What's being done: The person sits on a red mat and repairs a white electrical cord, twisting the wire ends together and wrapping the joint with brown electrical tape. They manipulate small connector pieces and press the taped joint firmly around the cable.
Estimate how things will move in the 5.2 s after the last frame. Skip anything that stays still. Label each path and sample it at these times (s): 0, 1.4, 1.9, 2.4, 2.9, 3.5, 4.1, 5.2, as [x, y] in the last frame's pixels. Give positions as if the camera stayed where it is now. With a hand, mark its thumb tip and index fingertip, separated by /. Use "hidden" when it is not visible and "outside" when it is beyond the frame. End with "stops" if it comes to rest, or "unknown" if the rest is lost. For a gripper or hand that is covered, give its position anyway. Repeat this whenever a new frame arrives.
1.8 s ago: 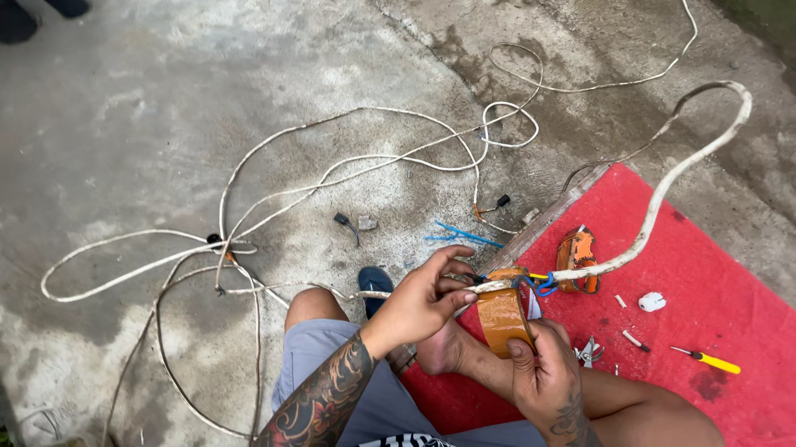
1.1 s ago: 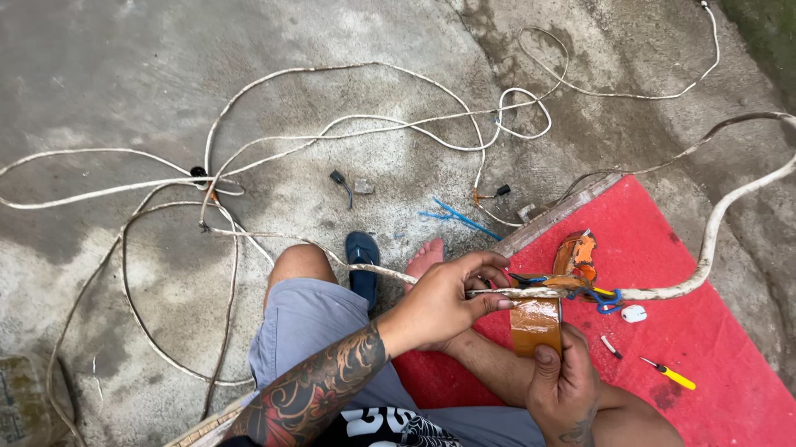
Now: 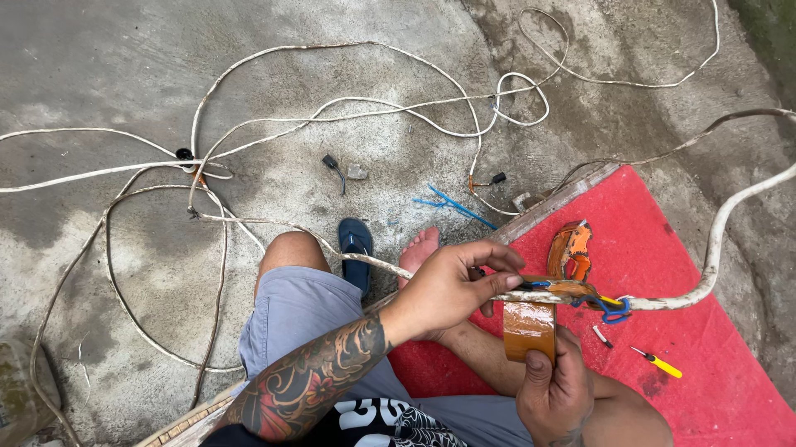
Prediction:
white electrical cord: [562, 294] [570, 317] [564, 317] [564, 341] [546, 351] [543, 350] [523, 314] [483, 319]
brown tape roll: [529, 329] [539, 341] [515, 291] [512, 290] [501, 294] [503, 290] [507, 278] [482, 287]
left hand: [514, 284]/[521, 272] [491, 307]/[515, 305] [483, 330]/[507, 334] [476, 362]/[497, 359] [483, 331]/[488, 322] [477, 338]/[486, 330] [476, 343]/[482, 319] [449, 284]/[452, 279]
right hand: [533, 349]/[538, 332] [555, 347]/[556, 329] [542, 332]/[547, 293] [546, 349]/[543, 335] [525, 360]/[525, 348] [519, 359]/[525, 349] [497, 321]/[496, 313] [452, 274]/[457, 262]

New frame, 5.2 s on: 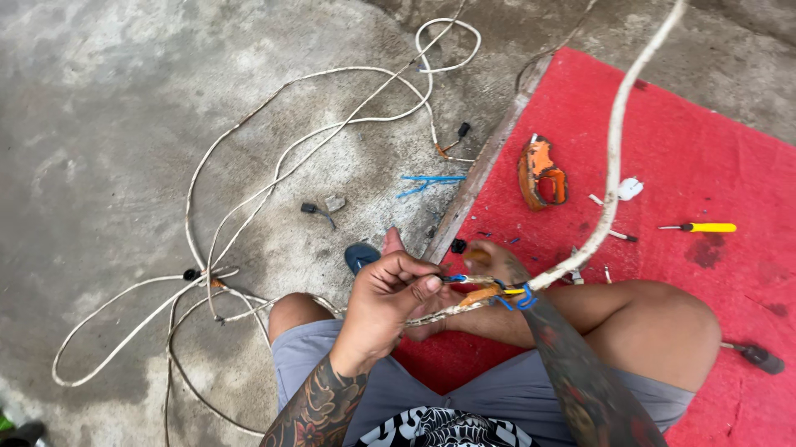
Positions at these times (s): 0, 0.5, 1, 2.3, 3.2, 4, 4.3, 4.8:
white electrical cord: [483, 297] [470, 307] [470, 327] [473, 327] [488, 321] [485, 325] [488, 331] [590, 319]
brown tape roll: [483, 257] [499, 255] stops
left hand: [435, 281]/[435, 276] [430, 275]/[429, 268] [436, 294]/[438, 279] [464, 317]/[450, 278] [467, 296]/[480, 290] [461, 301]/[464, 289] [467, 312]/[453, 314] [292, 214]/[292, 217]
right hand: [456, 257]/[459, 239] [462, 269]/[474, 231] [514, 354]/[526, 332] [485, 315]/[473, 292] [494, 299]/[492, 286] [485, 301]/[490, 288] [488, 305]/[497, 305] [607, 288]/[602, 284]

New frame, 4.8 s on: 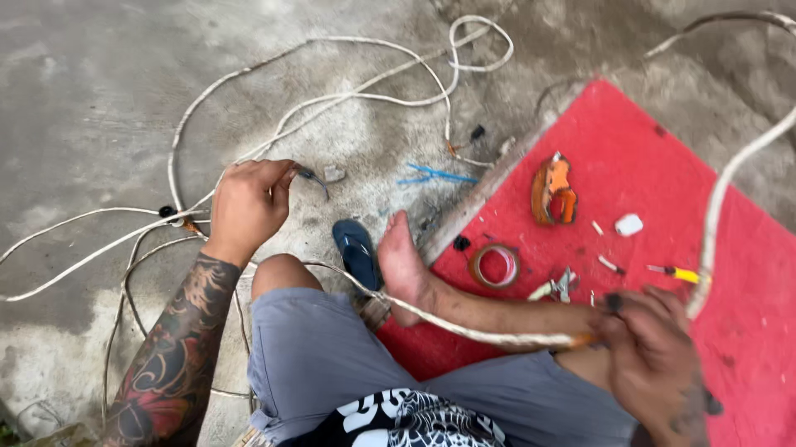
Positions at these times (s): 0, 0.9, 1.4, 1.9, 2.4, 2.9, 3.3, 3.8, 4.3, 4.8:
white electrical cord: [580, 340] [472, 327] [464, 324] [459, 314] [436, 306] [430, 310] [427, 309] [434, 300] [430, 302] [427, 302]
left hand: [309, 178]/[308, 181] [462, 315]/[488, 296] [460, 301]/[488, 289] [444, 279]/[458, 274] [424, 275]/[422, 272] [416, 276]/[417, 275] [418, 267]/[426, 274] [426, 281]/[430, 281] [423, 284]/[424, 286] [421, 292]/[422, 290]
right hand: [602, 315]/[597, 311] [491, 316]/[490, 319] [500, 319]/[485, 310] [461, 321]/[468, 286] [446, 290]/[456, 274] [445, 296]/[449, 278] [444, 291]/[453, 269] [448, 287]/[437, 264] [441, 292]/[446, 264] [437, 292]/[440, 263]

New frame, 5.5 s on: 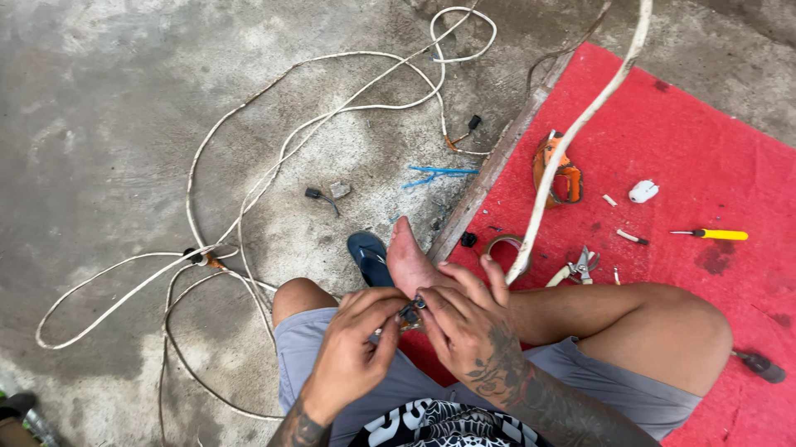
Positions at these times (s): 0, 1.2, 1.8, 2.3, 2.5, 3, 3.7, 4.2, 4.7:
white electrical cord: [409, 320] [367, 277] [409, 300] [445, 302] [458, 303] [453, 313] [444, 322] [445, 320] [440, 315]
black tape strip: [469, 240] [469, 240] [518, 267] [564, 292] [577, 330] [515, 288] [463, 284] [454, 288] [437, 289]
left hand: [390, 324]/[399, 307] [337, 252]/[334, 258] [392, 274]/[391, 271] [443, 278]/[445, 275] [455, 271]/[456, 266] [447, 290]/[450, 285] [443, 300]/[444, 297] [441, 296]/[442, 291] [423, 283]/[424, 279]
right hand: [424, 314]/[425, 290] [757, 338]/[786, 326] [438, 248]/[443, 235] [555, 305]/[553, 291] [575, 329]/[565, 305] [519, 302]/[525, 281] [470, 286]/[464, 274] [460, 289]/[470, 258] [452, 302]/[464, 277]

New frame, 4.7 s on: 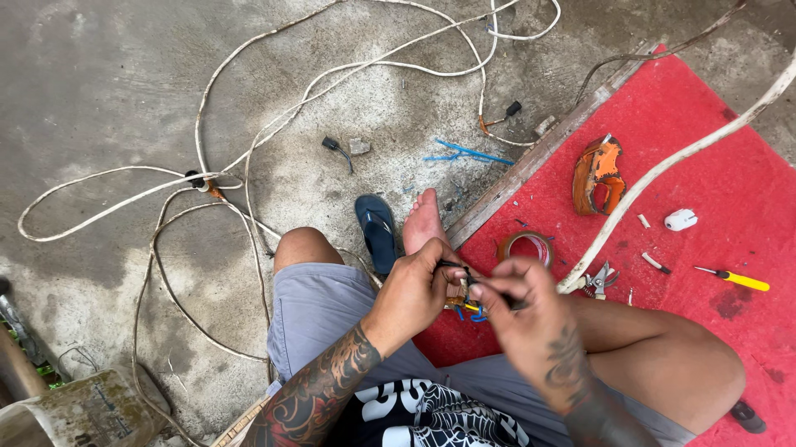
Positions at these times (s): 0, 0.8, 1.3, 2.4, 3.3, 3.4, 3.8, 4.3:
white electrical cord: [460, 303] [431, 297] [424, 297] [433, 321] [456, 333] stops
black tape strip: [470, 278] [438, 269] [434, 264] [430, 290] [462, 288] [462, 291] [452, 295] [453, 302]
left hand: [449, 267]/[452, 264] [433, 275]/[434, 251] [427, 262]/[417, 247] [414, 285]/[427, 280] [458, 260]/[481, 259] [453, 268]/[479, 258] [459, 319]/[465, 299] [421, 326]/[443, 323]
right hand: [477, 294]/[495, 271] [451, 315]/[477, 269] [448, 292]/[459, 272] [453, 307]/[448, 292] [467, 309]/[467, 297] [466, 310]/[467, 301] [470, 311]/[465, 295] [464, 312]/[462, 301]

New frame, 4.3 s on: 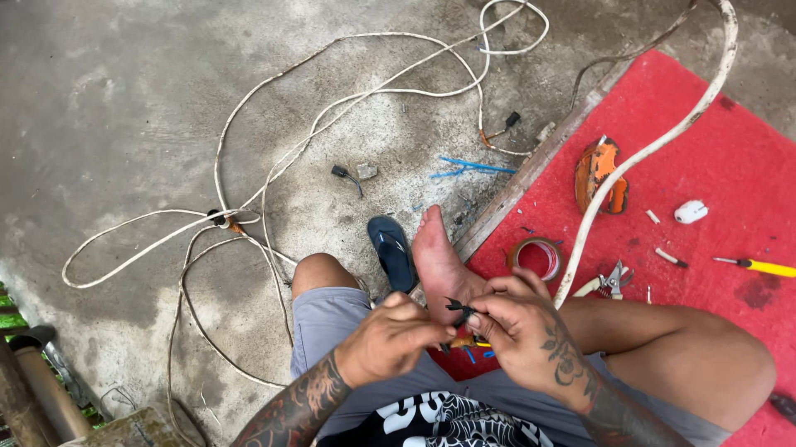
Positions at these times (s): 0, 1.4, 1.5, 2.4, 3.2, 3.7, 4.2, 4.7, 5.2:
white electrical cord: [463, 343] [466, 344] [457, 340] [492, 325] [487, 326] [471, 312] [471, 305] [500, 284] [526, 288]
black tape strip: [460, 310] [484, 306] [473, 302] [467, 284] [489, 288] [470, 273] [468, 272] [500, 251] [544, 258]
left hand: [433, 337]/[453, 331] [466, 262]/[473, 234] [461, 242]/[460, 218] [476, 302]/[469, 286] [481, 308]/[488, 295] [465, 287]/[472, 279] [462, 279]/[467, 274] [499, 262]/[498, 245] [532, 265]/[533, 249]
right hand: [474, 320]/[472, 309] [490, 320]/[483, 327] [488, 320]/[478, 324] [484, 292]/[488, 285] [498, 300]/[482, 280] [500, 298]/[493, 250] [498, 290]/[502, 277] [511, 296]/[513, 286] [580, 259]/[573, 240]

